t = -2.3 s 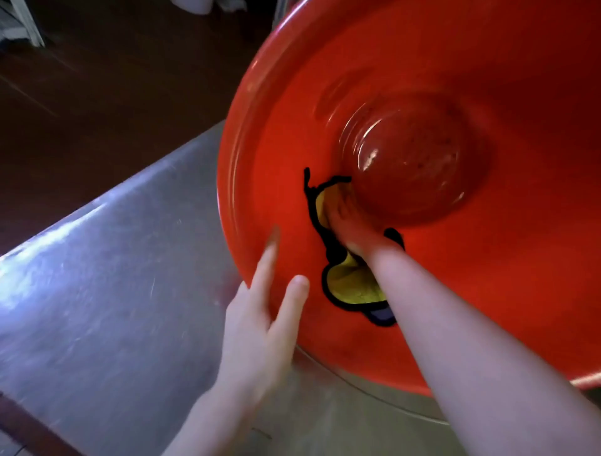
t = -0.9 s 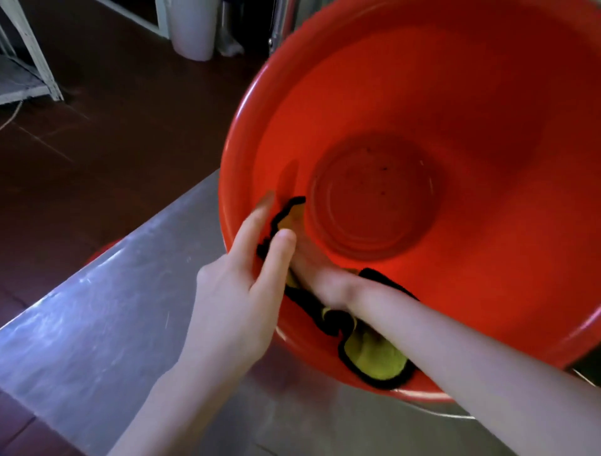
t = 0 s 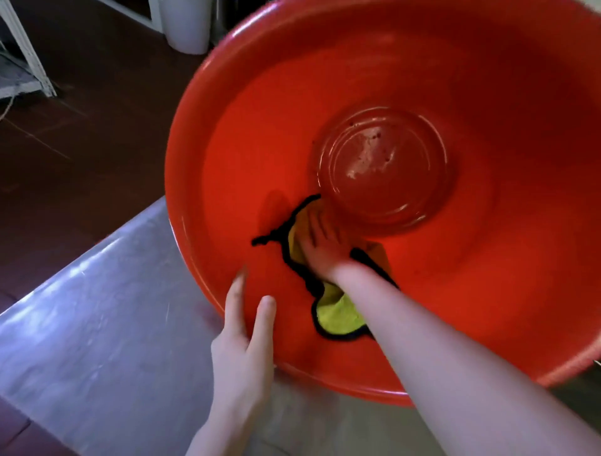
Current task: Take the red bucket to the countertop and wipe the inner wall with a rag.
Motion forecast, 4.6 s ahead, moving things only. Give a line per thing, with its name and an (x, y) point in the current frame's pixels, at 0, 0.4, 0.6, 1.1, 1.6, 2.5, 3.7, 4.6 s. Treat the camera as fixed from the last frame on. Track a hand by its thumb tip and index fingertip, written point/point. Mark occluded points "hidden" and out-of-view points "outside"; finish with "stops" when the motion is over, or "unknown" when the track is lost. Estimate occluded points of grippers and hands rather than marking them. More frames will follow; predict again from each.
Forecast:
red bucket with wire handle: (394, 193) (371, 207) (384, 203) (374, 191) (388, 202) (375, 189) (356, 190) (339, 180)
yellow rag with black trim: (333, 271) (335, 267) (339, 281) (337, 259) (331, 275) (352, 259) (312, 304) (315, 249)
left hand: (267, 292)/(243, 261) (224, 258)/(207, 212) (240, 260)/(219, 204) (251, 296)/(234, 257) (259, 297)/(244, 261) (241, 282)/(220, 234) (250, 257)/(213, 207) (247, 261)/(209, 223)
right hand: (301, 238)/(310, 216) (300, 236)/(310, 214) (294, 247)/(309, 221) (312, 227)/(324, 211) (301, 235)/(318, 216) (318, 227)/(339, 214) (262, 272)/(278, 233) (285, 215)/(305, 197)

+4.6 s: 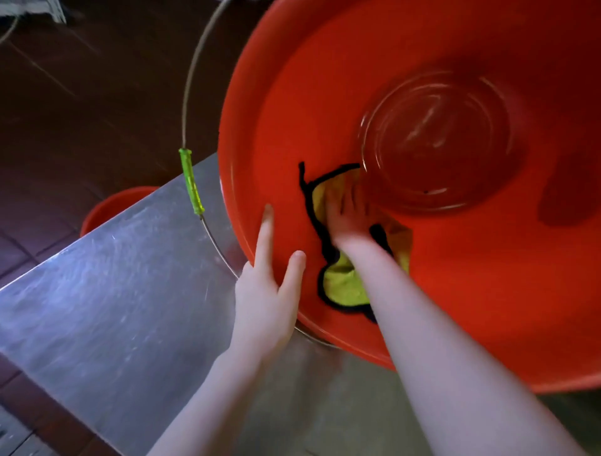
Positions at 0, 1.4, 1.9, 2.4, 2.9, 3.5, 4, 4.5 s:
red bucket with wire handle: (432, 179) (461, 154) (490, 139) outside outside (529, 62) (534, 49) (572, 41)
yellow rag with black trim: (355, 243) (354, 234) (363, 265) (476, 136) (372, 167) (344, 119) (353, 88) (385, 88)
left hand: (301, 252)/(269, 204) (287, 237)/(278, 169) (317, 79)/(303, 49) outside outside outside outside outside
right hand: (330, 202)/(351, 185) (341, 195)/(346, 182) (329, 218)/(327, 199) (496, 14)/outside (379, 82)/(345, 96) (346, 60)/(350, 64) (375, 22)/(379, 52) (377, 54)/(370, 21)

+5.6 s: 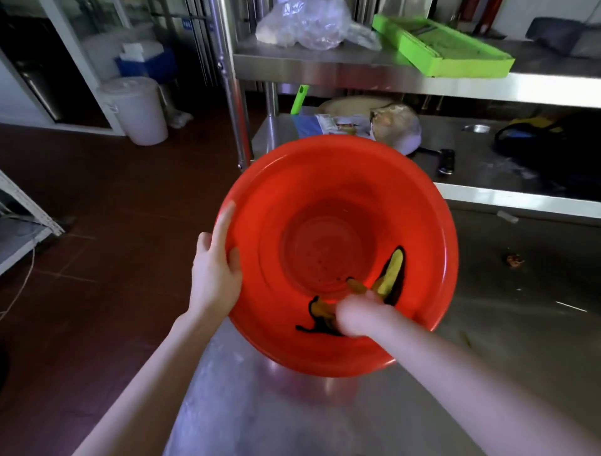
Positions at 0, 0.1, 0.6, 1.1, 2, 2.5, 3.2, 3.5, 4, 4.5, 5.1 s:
red bucket with wire handle: (338, 254) (341, 247) (352, 243) (340, 224) (351, 227) (357, 225) (353, 224) (355, 231) (364, 235) (366, 237) (371, 236)
yellow rag with black trim: (362, 296) (364, 290) (314, 244) (297, 256) (322, 234) (319, 235) (315, 248) (361, 238) (318, 273) (364, 263) (339, 216)
left hand: (233, 249)/(229, 201) (236, 243)/(224, 193) (256, 219)/(244, 182) (249, 215)/(242, 194) (253, 231)/(245, 216) (263, 233)/(255, 213) (261, 232)/(253, 211) (262, 232)/(252, 215) (272, 231)/(265, 219) (274, 239)/(264, 227) (275, 240)/(267, 226)
right hand: (334, 317)/(328, 309) (343, 299)/(337, 294) (306, 235)/(308, 207) (301, 286)/(288, 269) (299, 246)/(288, 236) (313, 230)/(312, 210) (312, 253)/(297, 237) (357, 229)/(349, 219) (308, 271)/(311, 279) (341, 266)/(355, 265) (330, 234)/(340, 204)

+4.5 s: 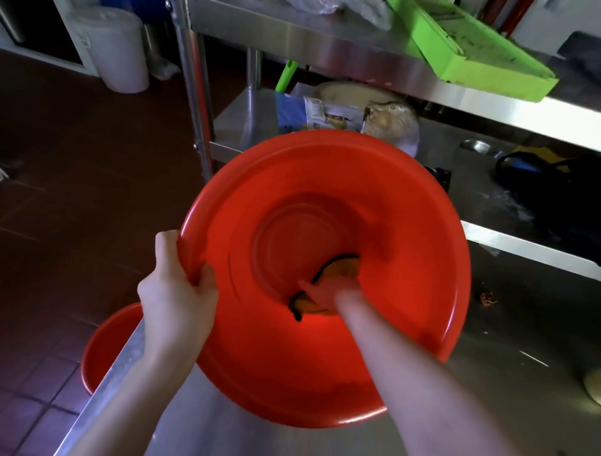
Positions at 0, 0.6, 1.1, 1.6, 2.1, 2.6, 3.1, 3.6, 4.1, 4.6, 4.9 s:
red bucket with wire handle: (325, 277) (330, 277) (330, 269) (331, 269) (331, 266) (336, 267) (337, 267) (334, 270) (339, 273) (326, 282) (323, 286)
yellow rag with black trim: (327, 285) (306, 229) (296, 279) (320, 242) (296, 282) (274, 271) (299, 282) (329, 233) (285, 265) (341, 257) (301, 309)
left hand: (203, 262)/(189, 247) (205, 263)/(193, 248) (201, 260)/(187, 245) (204, 266)/(191, 250) (206, 262)/(191, 247) (209, 267)/(197, 249) (209, 267)/(196, 246) (206, 261)/(193, 242) (214, 277)/(197, 257) (208, 263)/(192, 248) (201, 261)/(189, 246)
right hand: (300, 285)/(318, 283) (291, 250)/(310, 213) (287, 300)/(269, 291) (311, 254)/(301, 233) (289, 293)/(272, 290) (273, 282)/(258, 259) (291, 301)/(275, 295) (322, 243)/(315, 223) (274, 282)/(268, 272) (335, 263)/(342, 239) (300, 302)/(304, 299)

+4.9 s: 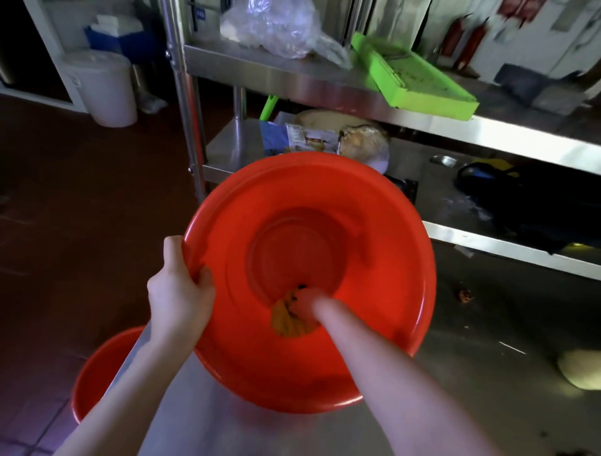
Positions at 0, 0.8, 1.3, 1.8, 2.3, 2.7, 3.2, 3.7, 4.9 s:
red bucket with wire handle: (309, 280) (288, 294) (291, 298) (283, 332) (269, 349) (267, 332) (275, 333) (277, 338) (265, 363)
yellow rag with black trim: (293, 313) (418, 282) (500, 314) (411, 271) (265, 273) (309, 276) (261, 271) (264, 272) (382, 322)
left hand: (201, 264)/(191, 250) (209, 275)/(184, 231) (373, 360)/(360, 323) (275, 303)/(260, 268) (188, 277)/(186, 250) (216, 217)/(222, 195) (204, 234)/(211, 205) (203, 262)/(208, 223) (185, 272)/(196, 240)
right hand: (292, 306)/(295, 304) (473, 273)/(467, 249) (555, 294)/(552, 269) (467, 236)/(468, 211) (206, 275)/(229, 254) (276, 281)/(290, 246) (214, 289)/(228, 250) (212, 287)/(226, 236) (366, 297)/(377, 295)

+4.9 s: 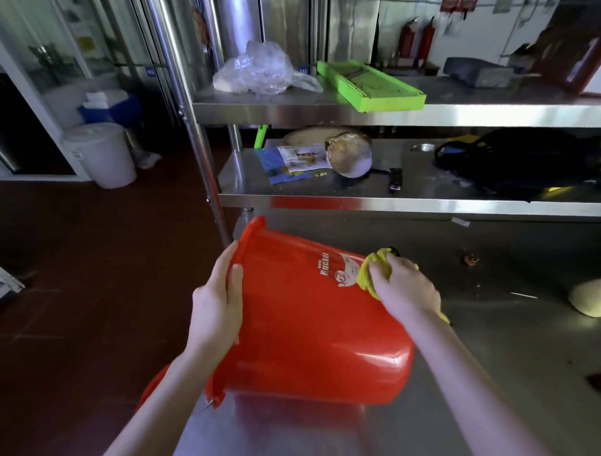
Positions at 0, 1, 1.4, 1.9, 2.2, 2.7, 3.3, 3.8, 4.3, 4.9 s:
red bucket with wire handle: (310, 320) (324, 303) (332, 294) (327, 293) (327, 301) (325, 318) (322, 297) (323, 310) (329, 318) (335, 321)
yellow rag with black trim: (394, 280) (303, 283) (404, 282) (392, 284) (303, 271) (346, 317) (322, 300) (294, 279) (333, 295) (351, 286)
left hand: (237, 262)/(238, 239) (248, 235)/(244, 219) (266, 268)/(261, 240) (253, 284)/(252, 257) (251, 299)/(252, 267) (262, 230)/(253, 214) (247, 278)/(247, 252) (245, 296)/(241, 264) (267, 233)/(254, 223) (253, 303)/(253, 270)
right hand: (377, 262)/(386, 262) (265, 303)/(272, 264) (385, 261)/(402, 247) (361, 272)/(375, 254) (263, 274)/(274, 241) (309, 335)/(317, 287) (289, 319)/(297, 275) (252, 278)/(260, 245) (295, 301)/(305, 262) (320, 277)/(331, 249)

